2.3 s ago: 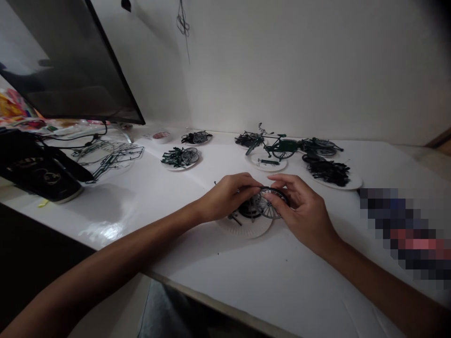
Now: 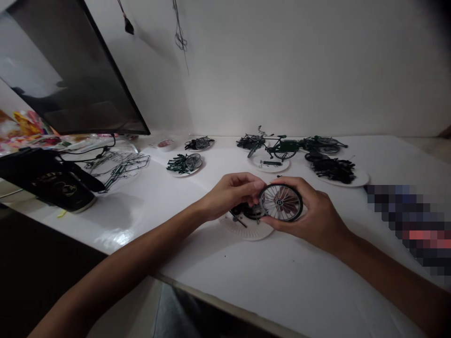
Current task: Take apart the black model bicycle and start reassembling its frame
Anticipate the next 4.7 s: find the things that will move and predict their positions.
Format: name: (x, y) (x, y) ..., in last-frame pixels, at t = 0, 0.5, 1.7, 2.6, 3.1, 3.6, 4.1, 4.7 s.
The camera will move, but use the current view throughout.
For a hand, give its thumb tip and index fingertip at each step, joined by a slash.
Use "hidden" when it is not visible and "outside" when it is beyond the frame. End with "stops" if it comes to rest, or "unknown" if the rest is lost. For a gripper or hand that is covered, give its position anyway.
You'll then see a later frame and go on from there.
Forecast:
spoked model bicycle wheel: (280, 203) (278, 206) (284, 185) (282, 186) (273, 196) (273, 200) (273, 202) (273, 205)
left hand: (266, 183)/(264, 191) (268, 191)/(265, 193) (258, 217)/(259, 216) (258, 195)/(263, 196) (263, 190)/(261, 194) (268, 190)/(261, 196) (265, 193)/(262, 199) (264, 196)/(261, 202)
right hand: (263, 216)/(272, 183) (260, 223)/(263, 184) (277, 182)/(286, 171) (274, 187)/(280, 171) (267, 199)/(265, 181) (266, 202)/(262, 185) (267, 203)/(263, 188) (267, 206)/(264, 193)

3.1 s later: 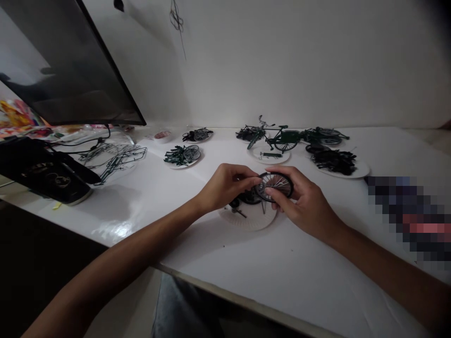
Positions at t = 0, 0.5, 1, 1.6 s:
right hand: (267, 190)/(266, 171) (267, 192)/(263, 176) (267, 194)/(264, 179) (267, 196)/(265, 183)

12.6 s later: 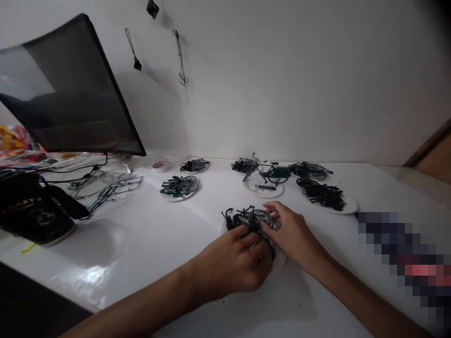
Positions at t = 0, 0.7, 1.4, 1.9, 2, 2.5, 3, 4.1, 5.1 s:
spoked model bicycle wheel: (262, 250) (200, 232) stops
spoked model bicycle wheel: (264, 221) (266, 217) (263, 215) (265, 216) (266, 218) (271, 229) (273, 233) (279, 229) (275, 218)
curved black tire segment: hidden hidden (235, 211) (249, 197) (254, 201) (264, 207) (270, 211) (273, 212) (274, 207)
left hand: (264, 261)/(259, 263) (223, 195)/(210, 207) (234, 217)/(228, 217) (248, 198)/(244, 199) (253, 203)/(247, 202) (263, 207)/(254, 212) (266, 212)/(256, 215) (257, 207)/(258, 213) (243, 216)/(252, 215)
right hand: (265, 220)/(263, 207) (266, 217)/(263, 210) (265, 211)/(266, 215) (264, 212)/(266, 211) (264, 213)/(265, 210) (267, 215)/(261, 200) (273, 214)/(262, 209) (271, 213)/(268, 206) (267, 205)/(261, 200)

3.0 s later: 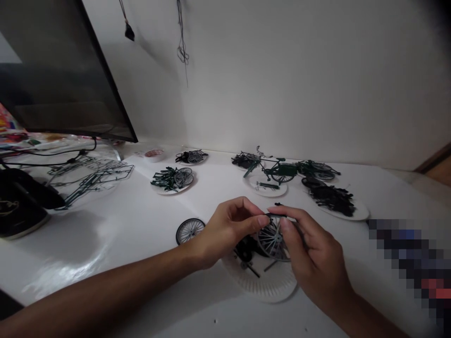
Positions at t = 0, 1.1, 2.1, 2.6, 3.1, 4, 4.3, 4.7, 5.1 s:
spoked model bicycle wheel: (273, 236) (279, 233) (274, 220) (281, 215) (271, 218) (271, 221) (275, 226) (280, 229) (280, 228)
curved black tire segment: hidden hidden hidden (252, 197) (254, 202) (263, 206) (267, 210) (272, 213) (271, 210)
left hand: (274, 217)/(260, 219) (262, 210)/(263, 216) (243, 217)/(253, 217) (242, 203)/(252, 200) (255, 204)/(253, 203) (260, 213)/(254, 213) (266, 219)/(257, 218) (276, 222)/(262, 224) (273, 218)/(260, 223)
right hand: (281, 220)/(267, 212) (279, 218)/(275, 209) (272, 207)/(265, 201) (279, 202)/(276, 191) (268, 210)/(266, 200) (278, 212)/(269, 202) (282, 213)/(268, 202) (290, 212)/(271, 207) (290, 213)/(273, 203)

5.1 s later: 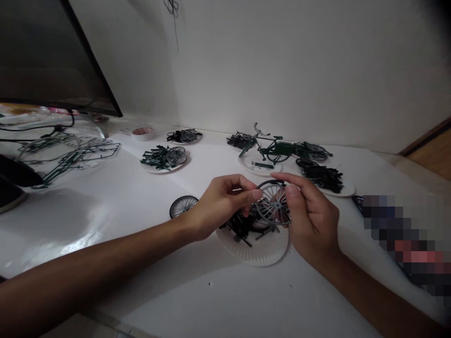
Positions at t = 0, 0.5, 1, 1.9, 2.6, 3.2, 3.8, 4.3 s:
spoked model bicycle wheel: (275, 202) (278, 207) (280, 210) (268, 204) (276, 200) (275, 201) (285, 202) (281, 221)
left hand: (271, 190)/(256, 196) (279, 197)/(260, 202) (283, 200)/(263, 206) (268, 180)/(255, 195) (273, 197)/(262, 203) (250, 167)/(239, 189) (242, 185)/(213, 196) (235, 211)/(237, 215)
right hand: (288, 185)/(271, 177) (293, 185)/(275, 184) (292, 188)/(276, 188) (247, 216)/(265, 177) (256, 207)/(267, 186) (259, 204)/(265, 182) (273, 198)/(275, 200) (277, 221)/(273, 223)

